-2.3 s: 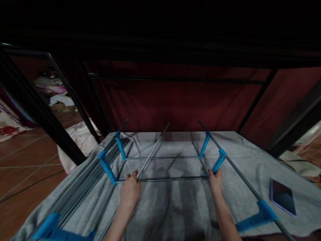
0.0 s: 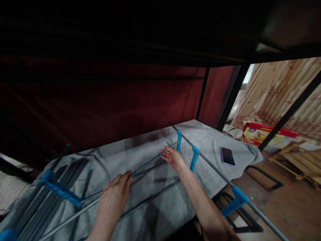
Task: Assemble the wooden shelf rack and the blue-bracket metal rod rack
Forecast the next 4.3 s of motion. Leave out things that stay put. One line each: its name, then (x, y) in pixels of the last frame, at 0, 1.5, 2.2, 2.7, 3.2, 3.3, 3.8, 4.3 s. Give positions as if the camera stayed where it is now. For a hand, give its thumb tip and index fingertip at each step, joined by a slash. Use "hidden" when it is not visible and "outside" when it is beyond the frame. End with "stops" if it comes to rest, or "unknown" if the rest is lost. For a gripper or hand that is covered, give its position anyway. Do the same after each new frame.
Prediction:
gray metal rod: (128, 177) (120, 162) (120, 159) (120, 157) (118, 151) (119, 150) (119, 153) (120, 153)
left hand: (130, 180)/(130, 174) (132, 158)/(136, 153) (132, 156)/(134, 152) (132, 155)/(135, 151) (131, 149)/(135, 146) (132, 149)/(135, 147) (133, 149)/(136, 148) (135, 150)/(137, 149)

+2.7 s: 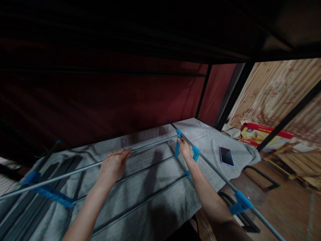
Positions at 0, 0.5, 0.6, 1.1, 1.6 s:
gray metal rod: (115, 157) (113, 150) (114, 150) (115, 152) (116, 153)
left hand: (128, 155)/(132, 150) (128, 148)/(132, 145) (128, 148)/(132, 146) (130, 148)/(133, 147) (132, 149)/(134, 148)

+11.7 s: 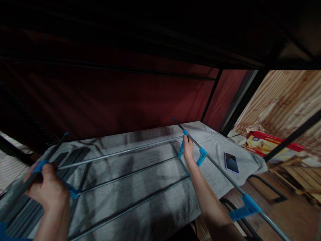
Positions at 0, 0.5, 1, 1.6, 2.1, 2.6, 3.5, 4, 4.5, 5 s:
metal rod rack with blue brackets: (145, 199) (145, 200) (141, 201) (141, 203) (142, 202) (140, 204) (144, 200) (143, 202) (141, 205) (136, 206)
gray metal rod: (128, 150) (126, 151) (130, 149) (133, 149) (135, 149) (135, 149) (124, 152) (125, 152) (127, 152) (132, 152)
right hand: (185, 137)/(185, 133) (185, 137)/(184, 134) (185, 137)/(184, 134) (180, 153)/(184, 145) (180, 177)/(179, 168) (176, 191)/(171, 185) (175, 187)/(170, 184) (178, 180)/(169, 173) (166, 152)/(160, 146) (138, 153)/(139, 150)

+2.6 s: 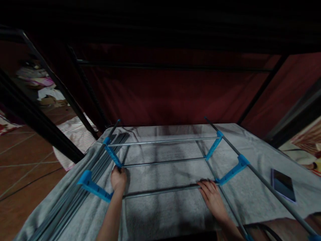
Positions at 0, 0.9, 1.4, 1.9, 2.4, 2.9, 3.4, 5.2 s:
gray metal rod: (165, 141) (156, 142) (158, 142) (161, 142) (163, 142) (163, 141) (163, 141) (158, 142)
right hand: (201, 191)/(195, 184) (200, 187)/(194, 182) (205, 181)/(196, 171) (196, 149)/(190, 142) (169, 145)/(169, 142) (167, 144)/(171, 144) (167, 144)/(171, 144) (205, 164)/(210, 157)

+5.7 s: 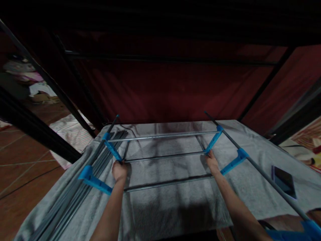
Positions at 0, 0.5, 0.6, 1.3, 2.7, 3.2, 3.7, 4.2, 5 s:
gray metal rod: hidden hidden hidden hidden hidden hidden (123, 125) (151, 139) (154, 158)
left hand: (123, 161)/(123, 163) (124, 164)/(122, 162) (124, 166)/(121, 162) (153, 120)/(158, 114) unknown

